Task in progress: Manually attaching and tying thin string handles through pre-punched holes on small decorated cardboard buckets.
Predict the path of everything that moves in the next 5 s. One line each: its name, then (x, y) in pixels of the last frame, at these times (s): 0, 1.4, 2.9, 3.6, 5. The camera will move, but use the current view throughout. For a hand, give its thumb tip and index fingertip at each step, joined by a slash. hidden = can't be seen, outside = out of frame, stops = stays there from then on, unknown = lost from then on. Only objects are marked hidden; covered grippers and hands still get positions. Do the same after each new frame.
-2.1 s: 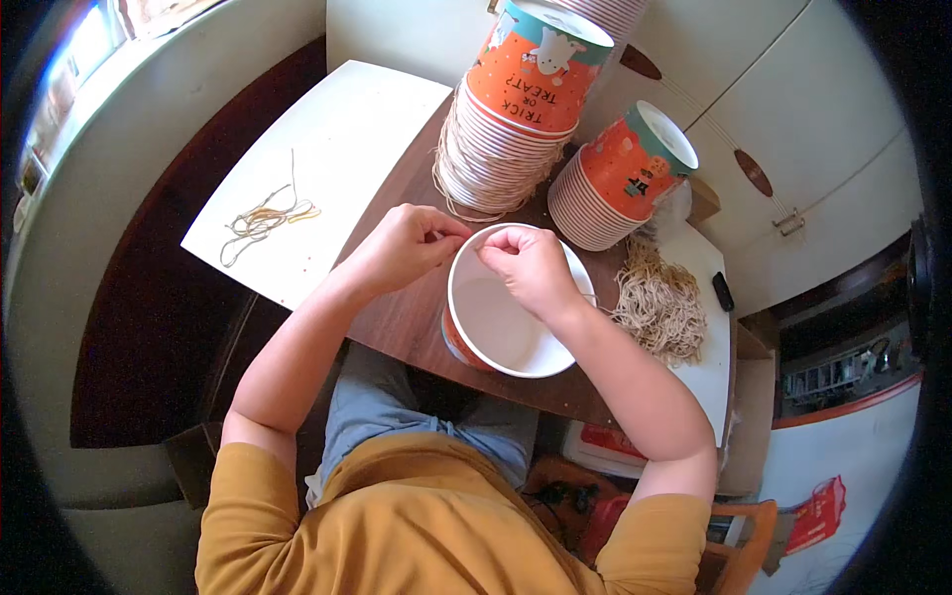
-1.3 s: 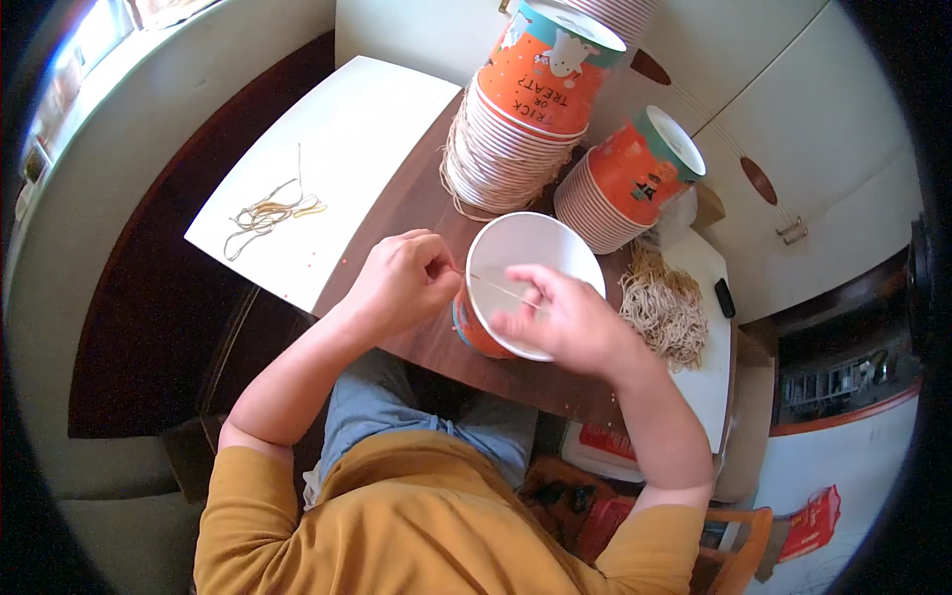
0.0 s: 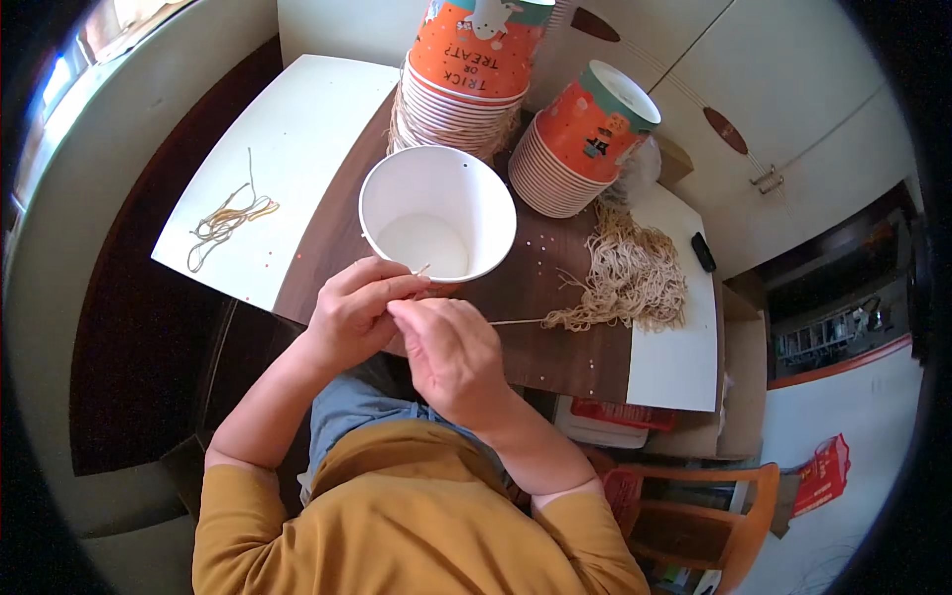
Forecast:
orange Halloween cardboard bucket: (437, 220) (433, 224) (365, 219) stops
thin beige string: (498, 323) (422, 307) (380, 317) (374, 316) (374, 310)
left hand: (404, 296)/(421, 278) (406, 311)/(405, 303) (355, 299)/(350, 298) (357, 303)/(350, 303) (357, 303)/(356, 298)
right hand: (403, 321)/(400, 302) (432, 305)/(435, 299) (379, 300)/(368, 294) (383, 302)/(374, 294) (390, 291)/(396, 263)

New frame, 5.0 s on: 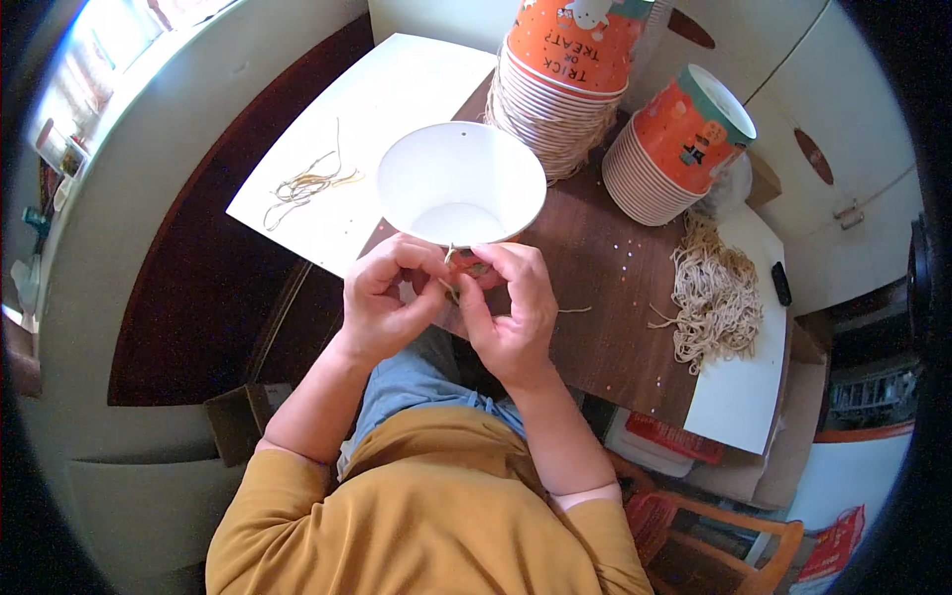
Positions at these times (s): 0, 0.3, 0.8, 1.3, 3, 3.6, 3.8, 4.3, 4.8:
orange Halloween cardboard bucket: (461, 190) (462, 188) (473, 191) (473, 186) (451, 177) stops
thin beige string: (452, 286) (455, 286) (468, 284) (474, 279) (432, 259) (435, 251) (437, 254) (433, 256) (429, 253)
left hand: (436, 276)/(436, 271) (436, 280)/(438, 273) (458, 286)/(462, 275) (479, 289)/(459, 246) (431, 267)/(414, 254) (424, 269)/(426, 252) (418, 269)/(418, 255) (418, 272)/(419, 254) (418, 272)/(413, 264)
right hand: (472, 270)/(482, 241) (466, 272)/(458, 252) (474, 291)/(482, 282) (496, 291)/(505, 289) (433, 260)/(424, 257) (450, 254)/(441, 247) (459, 243)/(442, 245) (447, 241)/(433, 243) (452, 237)/(434, 239)

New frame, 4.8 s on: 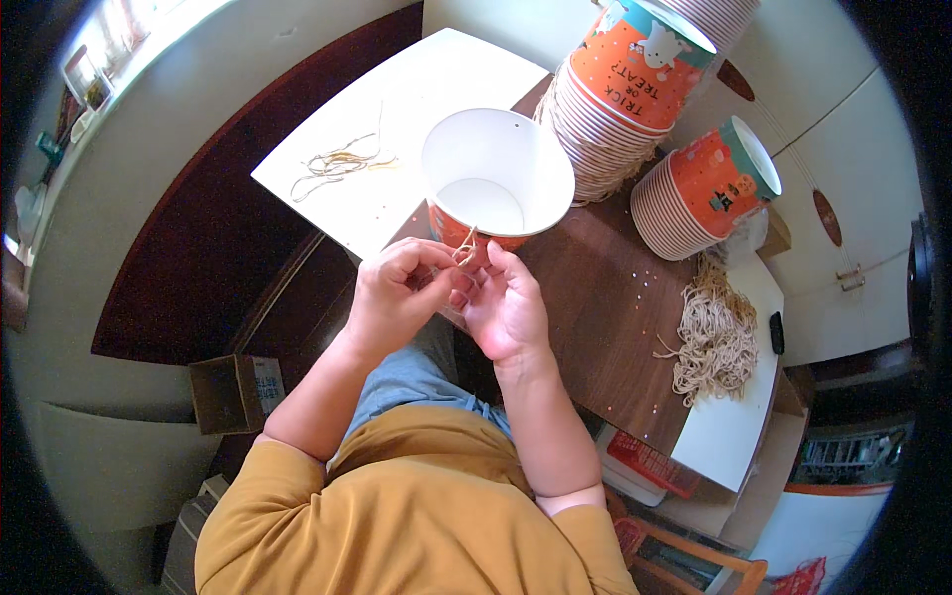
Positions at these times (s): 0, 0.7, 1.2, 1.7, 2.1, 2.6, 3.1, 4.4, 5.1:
left hand: (453, 273)/(449, 265) (437, 267)/(435, 261) (459, 264)/(459, 240) (461, 247)/(458, 258) (461, 250)/(458, 259) (462, 250)/(457, 257) (447, 244)/(450, 255) (456, 248)/(453, 258) (457, 244)/(455, 266)
right hand: (490, 245)/(472, 243) (493, 246)/(483, 249) (490, 246)/(491, 249) (500, 242)/(495, 248) (485, 251)/(478, 248) (475, 251)/(466, 255) (486, 242)/(481, 245) (503, 234)/(495, 237) (512, 233)/(503, 240)

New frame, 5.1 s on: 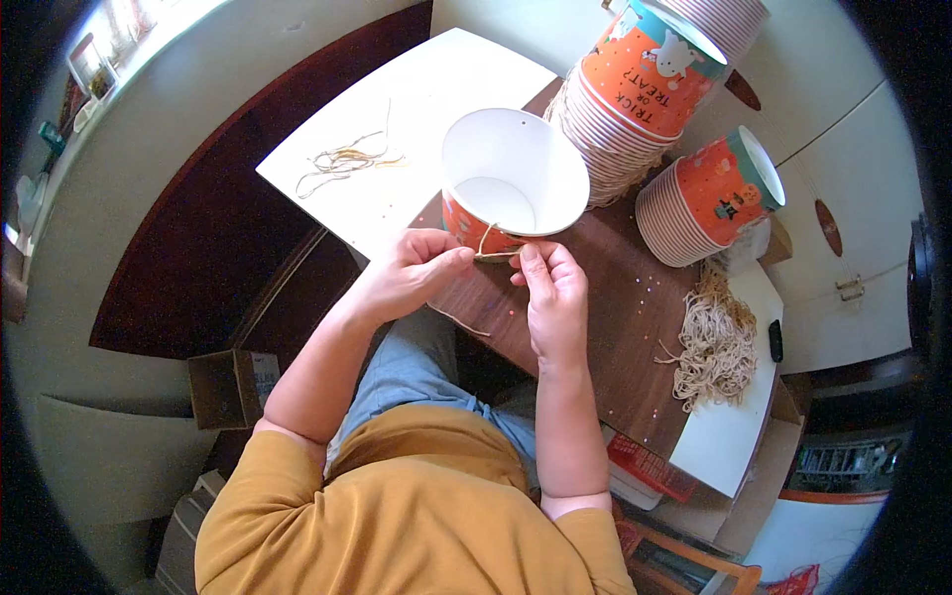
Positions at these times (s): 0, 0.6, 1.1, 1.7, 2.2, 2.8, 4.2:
orange Halloween cardboard bucket: (512, 181) (510, 173) (517, 174) (580, 225) (582, 223) (573, 226) (580, 283)
thin beige string: (485, 254) (458, 269) (478, 276) (574, 316) (624, 286) (606, 307) (609, 347)
left hand: (469, 254)/(466, 275) (438, 300)/(437, 310) (430, 339)/(430, 351) (482, 328)/(478, 326) (512, 295)/(495, 309) (558, 186)/(541, 189) (512, 236)/(521, 225)
right hand: (523, 243)/(514, 250) (502, 281)/(525, 247) (514, 234)/(517, 229) (608, 339)/(630, 247) (680, 293)/(668, 303) (587, 225)/(579, 226) (550, 236)/(550, 244)

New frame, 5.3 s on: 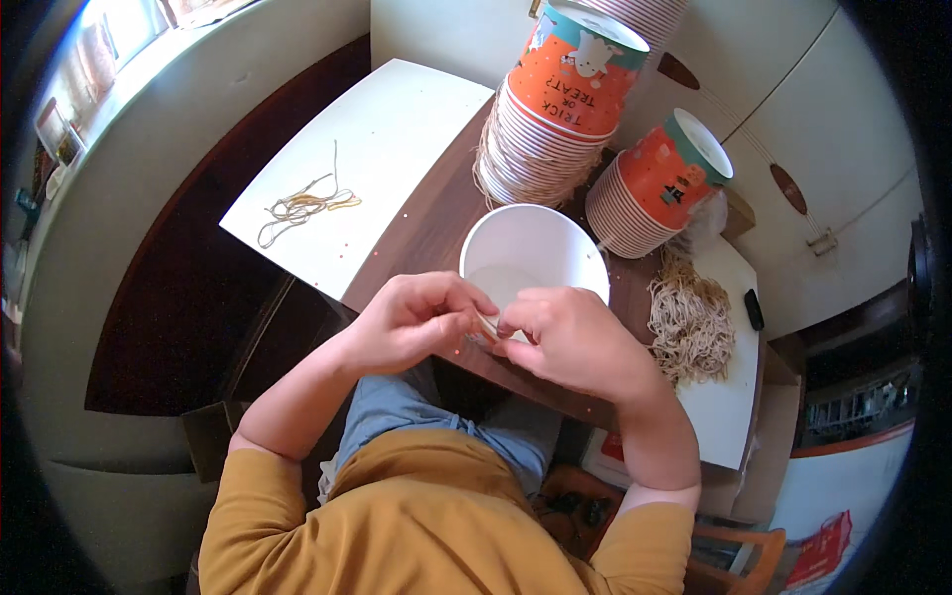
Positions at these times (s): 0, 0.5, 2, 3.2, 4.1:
orange Halloween cardboard bucket: (531, 272) (513, 289) (456, 234) (419, 231) (421, 235)
thin beige string: (488, 326) (475, 274) (434, 306) (423, 302) (426, 313)
left hand: (468, 316)/(471, 320) (482, 313)/(485, 312) (427, 316)/(424, 311) (420, 318)/(416, 308) (414, 325)/(413, 319)
right hand: (505, 344)/(513, 332) (489, 241)/(499, 224) (448, 323)/(448, 310) (445, 309)/(431, 303) (448, 306)/(434, 309)

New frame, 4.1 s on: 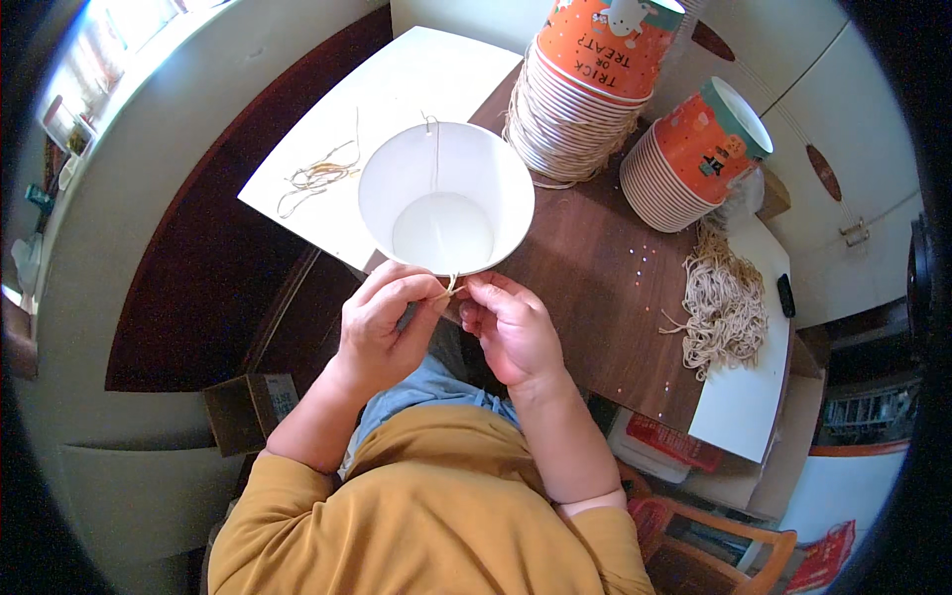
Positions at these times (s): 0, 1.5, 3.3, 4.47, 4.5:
orange Halloween cardboard bucket: (446, 201) (444, 221) (542, 91) (602, 35) (602, 35)
thin beige string: (451, 284) (435, 248) (642, 223) hidden hidden
left hand: (438, 297)/(437, 291) (431, 263)/(441, 264) (449, 138)/(454, 71) (555, 147)/(530, 85) (557, 167)/(539, 110)
right hand: (475, 277)/(460, 279) (420, 282)/(445, 265) (644, 200)/(662, 118) (725, 141)/(753, 125) (728, 143)/(753, 128)

